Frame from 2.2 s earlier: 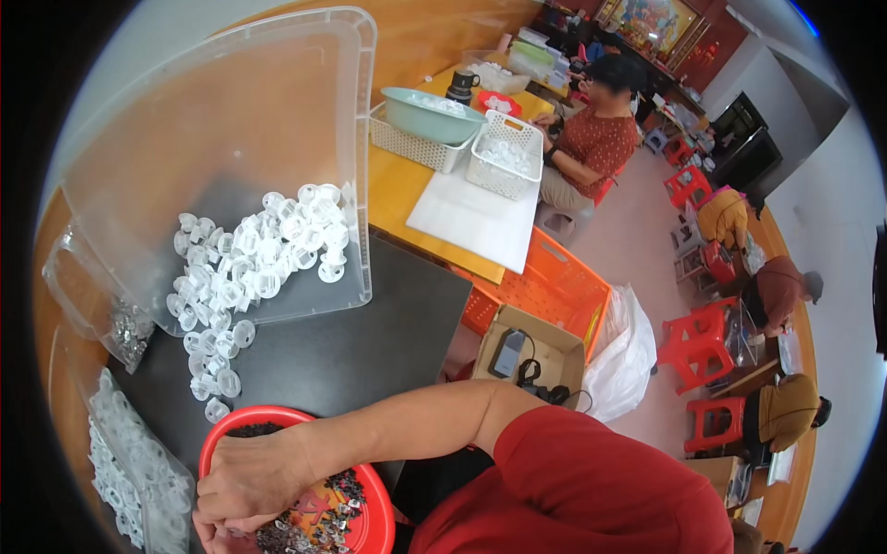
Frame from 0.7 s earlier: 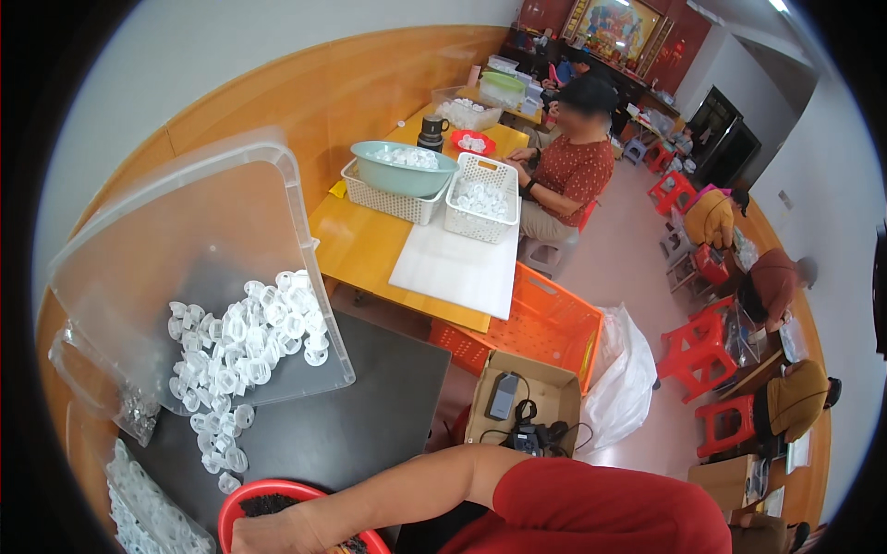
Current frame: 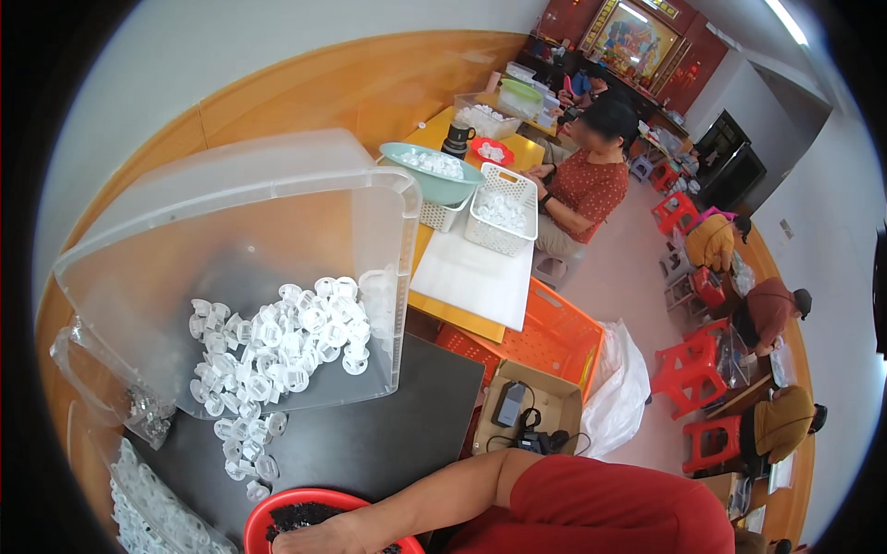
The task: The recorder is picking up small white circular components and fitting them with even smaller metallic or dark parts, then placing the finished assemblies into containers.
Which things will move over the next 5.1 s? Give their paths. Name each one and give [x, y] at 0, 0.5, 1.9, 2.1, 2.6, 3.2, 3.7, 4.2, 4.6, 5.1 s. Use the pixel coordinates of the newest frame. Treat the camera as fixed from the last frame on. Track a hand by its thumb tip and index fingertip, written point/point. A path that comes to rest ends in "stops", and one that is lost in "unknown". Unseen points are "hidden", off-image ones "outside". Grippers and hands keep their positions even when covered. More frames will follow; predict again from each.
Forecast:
white round plastic component: hidden hidden outside outside outside [211, 532] hidden hidden hidden hidden
white round plastic component: [258, 490] [258, 490] [258, 490] [258, 490] [258, 490] [258, 490] [258, 490] [252, 508] [264, 548] outside
left hand: outside outside outside/[253, 542] outside/[256, 549] outside/[267, 548] outside/[258, 533] outside/[251, 543] outside/[247, 542] outside/[251, 546] outside/[236, 547]
right hand: outside outside outside outside outside [211, 536]/[215, 525] [239, 460]/[236, 447] [248, 511]/[252, 500] [263, 550]/[260, 542] [270, 514]/[266, 505]

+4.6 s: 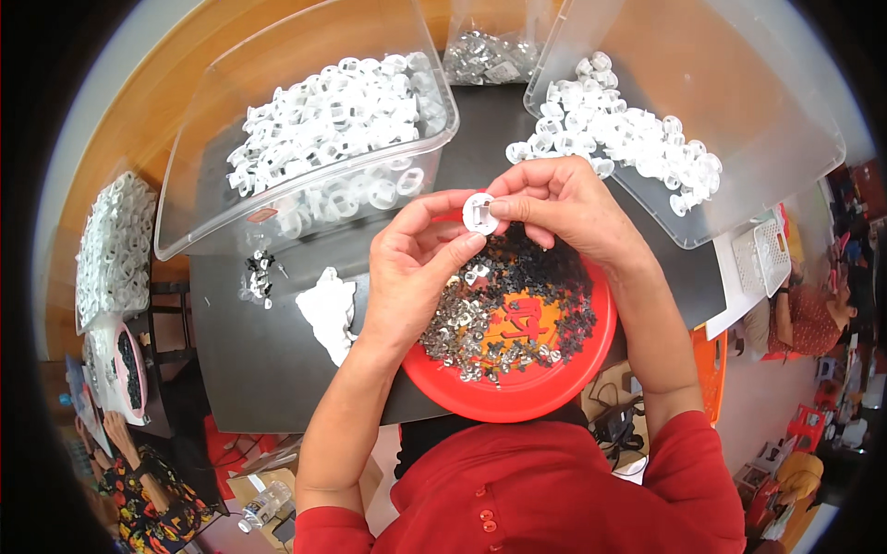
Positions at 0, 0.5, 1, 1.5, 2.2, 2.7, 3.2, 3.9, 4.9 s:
white round plastic component: [481, 213] [454, 210] [436, 219] [443, 221] [442, 237] [448, 245] [441, 248] [468, 218] [470, 219]
left hand: [481, 236]/[475, 197] [447, 219]/[443, 187] [411, 215]/[436, 183] [419, 215]/[443, 183] [450, 221]/[454, 207] [482, 242]/[476, 238] [470, 238]/[465, 234] [467, 228]/[466, 193] [465, 230]/[466, 189]
right hand: [497, 206]/[488, 205] [526, 202]/[522, 196] [488, 269]/[479, 259] [489, 255]/[490, 249] [500, 234]/[504, 228] [496, 231]/[494, 231] [492, 234]/[502, 224] [493, 226]/[498, 215] [495, 210]/[492, 213]

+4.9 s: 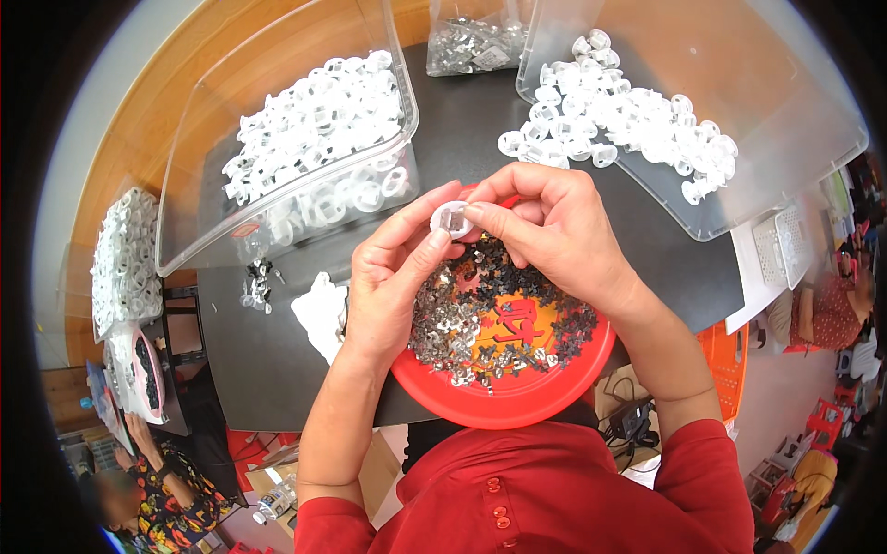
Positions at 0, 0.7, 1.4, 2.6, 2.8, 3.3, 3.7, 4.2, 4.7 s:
white round plastic component: [452, 220] [441, 229] [433, 225] [436, 229] [444, 237] [444, 253] [418, 242] [451, 260] [458, 230]
small metal clip: [455, 220] [445, 230] [438, 227] [440, 232] hidden hidden hidden hidden hidden
small black plastic insert: hidden hidden hidden hidden hidden [480, 242] [464, 227] [453, 237] [458, 229]
left hand: [446, 233]/[448, 188] [434, 232]/[449, 196] [420, 226]/[439, 189] [424, 219]/[447, 198] [444, 234]/[456, 212] [466, 252]/[466, 241] [444, 235]/[451, 233] [443, 239]/[449, 241] [437, 230]/[452, 200]
right hand: [474, 210]/[475, 213] [468, 227]/[470, 225] [506, 248]/[506, 240] [518, 302]/[522, 290] [513, 300]/[524, 289] [494, 236]/[497, 234] [488, 229]/[494, 224] [482, 245]/[484, 234] [486, 237]/[493, 223]

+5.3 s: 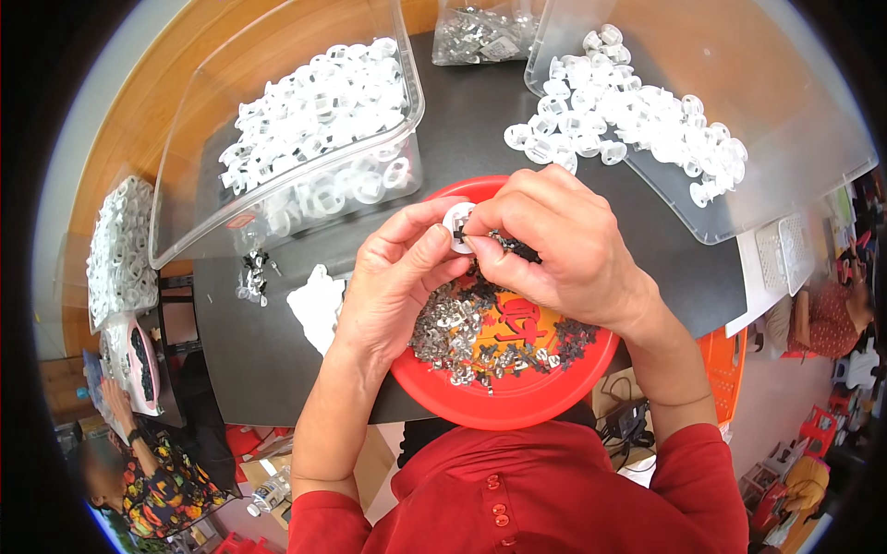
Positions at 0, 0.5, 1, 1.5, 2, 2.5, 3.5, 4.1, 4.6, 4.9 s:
white round plastic component: [462, 227] [452, 224] [460, 232] [531, 176] hidden hidden hidden hidden hidden hidden
white round plastic component: [564, 162] [564, 162] [564, 162] [564, 162] [564, 162] [555, 159] [458, 217] [457, 265] [460, 274] [458, 273]
left hand: [439, 227]/[455, 202] [442, 233]/[445, 221] [451, 234]/[459, 220] [440, 211]/[475, 195] [423, 204]/[465, 195] [431, 217]/[460, 203] [441, 231]/[449, 199] [456, 235]/[465, 235] [470, 246]/[476, 238] [465, 248]/[477, 245]
right hand: [486, 241]/[499, 236] [474, 252]/[483, 236] [479, 255]/[482, 241] [541, 166]/[534, 160] [567, 105]/[570, 95] [569, 159]/[571, 155] [544, 224]/[542, 210] [520, 223]/[520, 210] [505, 236]/[497, 224] [508, 242]/[481, 228]

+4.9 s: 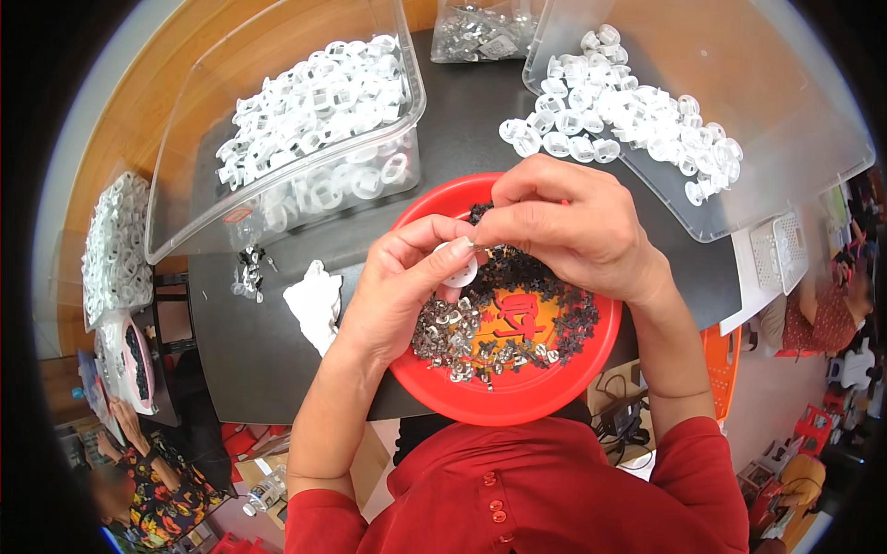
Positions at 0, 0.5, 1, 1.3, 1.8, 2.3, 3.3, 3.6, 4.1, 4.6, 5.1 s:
white round plastic component: [459, 267] [433, 247] [426, 239] [428, 239] [427, 240] [427, 239] [453, 265] [429, 253] [440, 234] [451, 216] [463, 215]
small metal clip: hidden hidden hidden hidden hidden [481, 204] [467, 254] [471, 226] [476, 230] [487, 207] [469, 216]
left hand: [465, 243]/[477, 240] [459, 236]/[459, 226] [454, 229]/[451, 222] [458, 231]/[454, 221] [459, 230]/[458, 222] [457, 227]/[458, 208] [469, 253]/[479, 235] [462, 246]/[461, 234] [459, 241]/[459, 225] [440, 217]/[457, 190] [450, 225]/[466, 185]
right hand: [508, 237]/[482, 222] [510, 198]/[502, 186] [526, 187]/[526, 183] [514, 207]/[518, 203] [511, 212]/[516, 202] [499, 202]/[505, 197] [493, 248]/[478, 238] [492, 221]/[485, 204] [494, 222]/[499, 216] [500, 205]/[505, 200] [492, 208]/[500, 203]

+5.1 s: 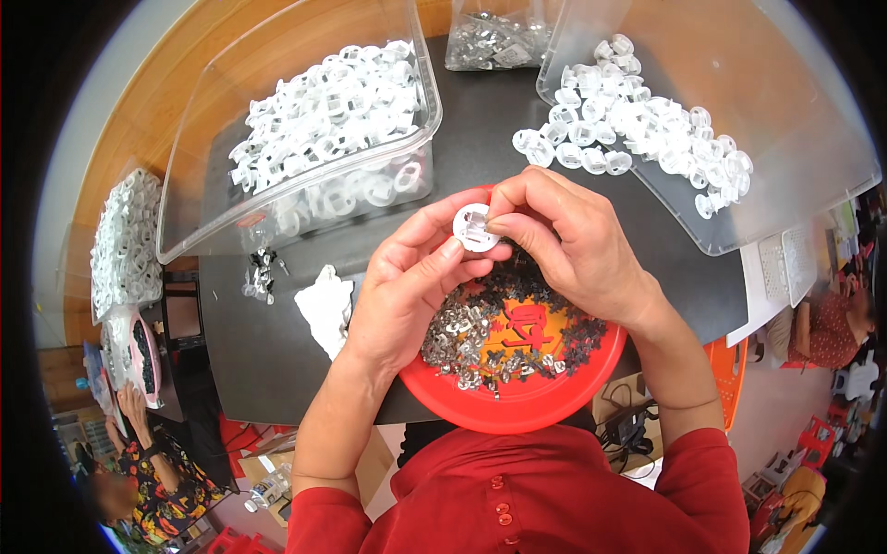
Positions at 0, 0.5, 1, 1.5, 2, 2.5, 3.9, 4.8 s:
white round plastic component: [475, 227] [473, 233] [467, 226] [460, 228] [458, 221] [452, 229] [445, 234] [459, 253]
small metal clip: [481, 227] [476, 233] [470, 227] [465, 228] [461, 222] [457, 232] [448, 238] hidden
left hand: [462, 236]/[478, 196] [449, 234]/[480, 204] [439, 223]/[467, 201] [452, 236]/[463, 195] [448, 231]/[454, 188] [438, 237]/[451, 197] [433, 226]/[455, 203] [448, 228]/[466, 231]
right hand: [504, 220]/[512, 215] [496, 244]/[504, 233] [497, 224]/[500, 207] [483, 225]/[482, 223] [484, 221]/[481, 220] [487, 234]/[483, 231] [519, 290]/[518, 283] [504, 251]/[504, 240]

